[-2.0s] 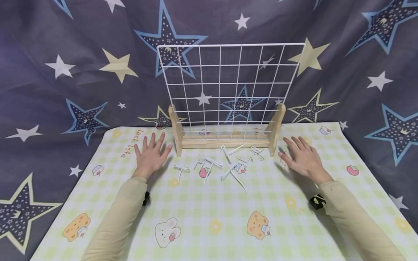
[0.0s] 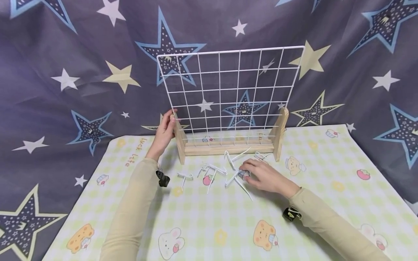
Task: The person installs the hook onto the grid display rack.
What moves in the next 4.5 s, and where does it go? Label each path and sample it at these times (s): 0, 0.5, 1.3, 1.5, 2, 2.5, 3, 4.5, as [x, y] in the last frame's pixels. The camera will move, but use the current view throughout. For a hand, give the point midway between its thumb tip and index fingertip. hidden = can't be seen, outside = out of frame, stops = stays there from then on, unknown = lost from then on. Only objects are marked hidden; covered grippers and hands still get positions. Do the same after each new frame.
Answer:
white metal display hook: [236, 182] [236, 182] [230, 180] [230, 176] [232, 168] [233, 163] [237, 158] [236, 126]
right hand: [236, 173] [229, 173] [229, 174] [230, 173] [231, 168] [233, 164] [237, 157] [235, 128]

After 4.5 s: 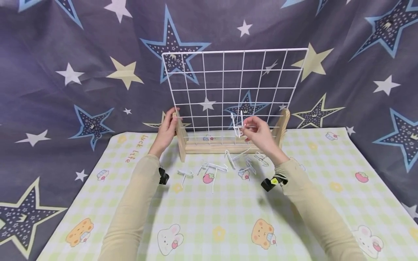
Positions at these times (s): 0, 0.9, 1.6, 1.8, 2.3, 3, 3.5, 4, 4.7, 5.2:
white metal display hook: [238, 125] [234, 92] [233, 78] [233, 81] [232, 85] stops
right hand: [237, 128] [232, 96] [231, 84] [231, 86] [230, 90] [230, 105] [233, 119] [233, 129] [237, 138] [243, 144]

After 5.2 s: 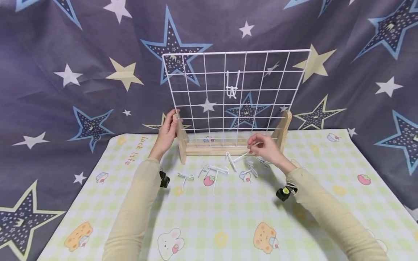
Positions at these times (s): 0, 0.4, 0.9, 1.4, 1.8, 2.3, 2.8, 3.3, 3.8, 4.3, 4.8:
white metal display hook: [263, 162] [263, 162] [263, 162] [262, 159] [260, 164] [260, 167] [258, 170] [259, 169] [261, 168] [265, 162] [267, 154]
right hand: [244, 145] [249, 151] [256, 153] [257, 158] [255, 162] [256, 164] [256, 167] [257, 166] [257, 164] [261, 160] [265, 152]

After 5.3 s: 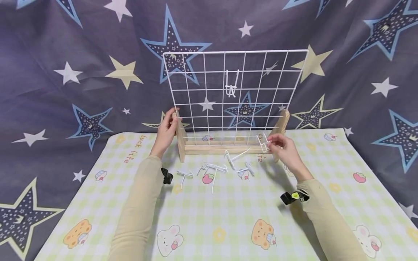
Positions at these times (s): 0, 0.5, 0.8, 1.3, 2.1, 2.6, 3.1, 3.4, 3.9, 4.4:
white metal display hook: [263, 143] [266, 133] [265, 128] [251, 128] [249, 122] [249, 121] [245, 125] stops
right hand: [262, 142] [265, 132] [263, 127] [250, 128] [247, 122] [247, 123] [243, 127] [243, 131] [242, 144] [243, 156]

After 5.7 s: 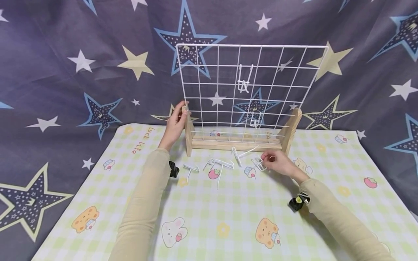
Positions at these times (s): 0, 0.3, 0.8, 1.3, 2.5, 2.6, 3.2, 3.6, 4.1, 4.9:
white metal display hook: [259, 164] [260, 158] [263, 150] [264, 152] [271, 132] [272, 130] [276, 118] [279, 110] [286, 101] [285, 91]
right hand: [256, 161] [257, 156] [260, 149] [261, 150] [269, 131] [270, 129] [275, 117] [278, 109] [284, 100] [283, 91]

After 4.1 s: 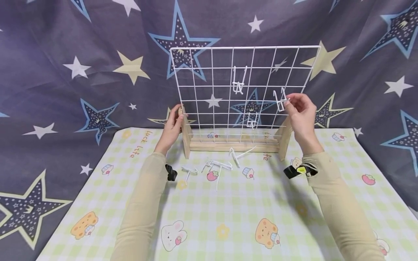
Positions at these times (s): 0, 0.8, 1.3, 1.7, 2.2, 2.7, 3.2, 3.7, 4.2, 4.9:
white metal display hook: [281, 101] [279, 91] [277, 91] [272, 98] stops
right hand: [279, 100] [277, 91] [276, 91] [270, 99] [269, 108] [259, 124] [251, 135] [248, 145] [250, 150] [242, 153]

